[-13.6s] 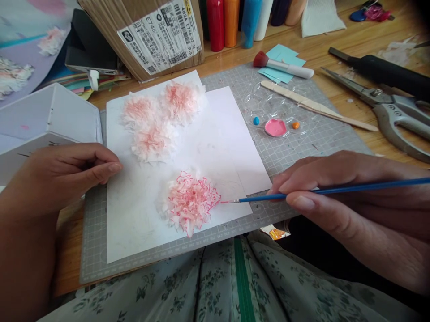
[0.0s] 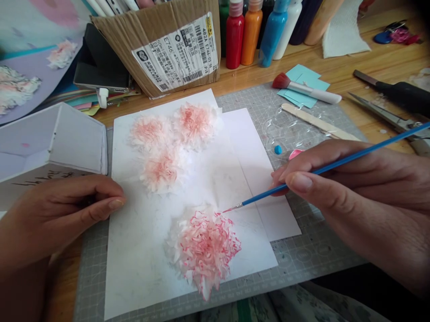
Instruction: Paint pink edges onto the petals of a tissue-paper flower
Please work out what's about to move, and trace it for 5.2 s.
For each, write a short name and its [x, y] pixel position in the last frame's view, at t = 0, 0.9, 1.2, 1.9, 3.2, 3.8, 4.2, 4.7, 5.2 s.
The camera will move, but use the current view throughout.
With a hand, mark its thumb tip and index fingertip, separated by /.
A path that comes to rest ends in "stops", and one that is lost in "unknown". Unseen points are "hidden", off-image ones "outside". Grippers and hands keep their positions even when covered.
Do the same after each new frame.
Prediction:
thin blue paintbrush: [329, 166] [342, 174] [337, 177] [328, 182] [304, 176] [303, 169] [304, 170] [312, 170] [305, 170]
right hand: [288, 179]/[285, 186] [274, 187]/[278, 195] [280, 192]/[280, 199] [271, 191]/[265, 195] [262, 189]/[260, 193] [271, 179]/[266, 179] [269, 179]/[265, 178] [280, 179]/[277, 178] [287, 174]/[285, 172]

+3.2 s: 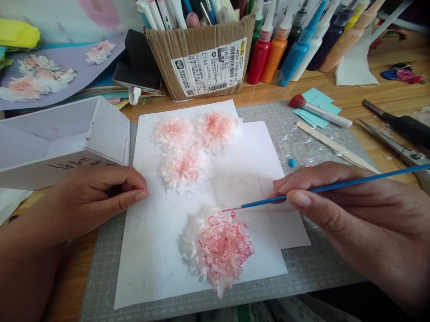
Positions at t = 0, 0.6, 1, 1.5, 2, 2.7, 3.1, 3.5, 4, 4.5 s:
thin blue paintbrush: [331, 187] [330, 181] [331, 182] [337, 183] [327, 182] [319, 187] [319, 190] [320, 195] [323, 197] [318, 186]
right hand: [290, 195]/[285, 199] [298, 187]/[291, 186] [296, 187]/[290, 186] [305, 188]/[301, 187] [310, 184]/[305, 183] [307, 188]/[302, 188] [306, 187]/[306, 188] [306, 194]/[307, 192] [306, 198]/[304, 196] [304, 185]/[303, 184]

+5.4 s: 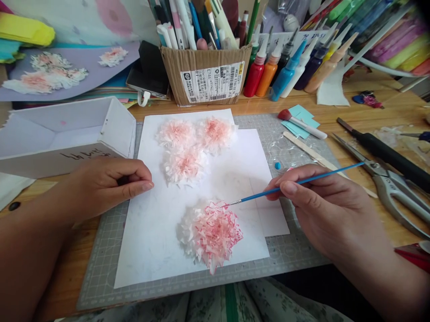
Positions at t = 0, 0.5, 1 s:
thin blue paintbrush: [297, 183] [314, 214] [304, 227]
right hand: [282, 183]/[282, 184] [273, 222]/[266, 210] [275, 241]/[277, 223]

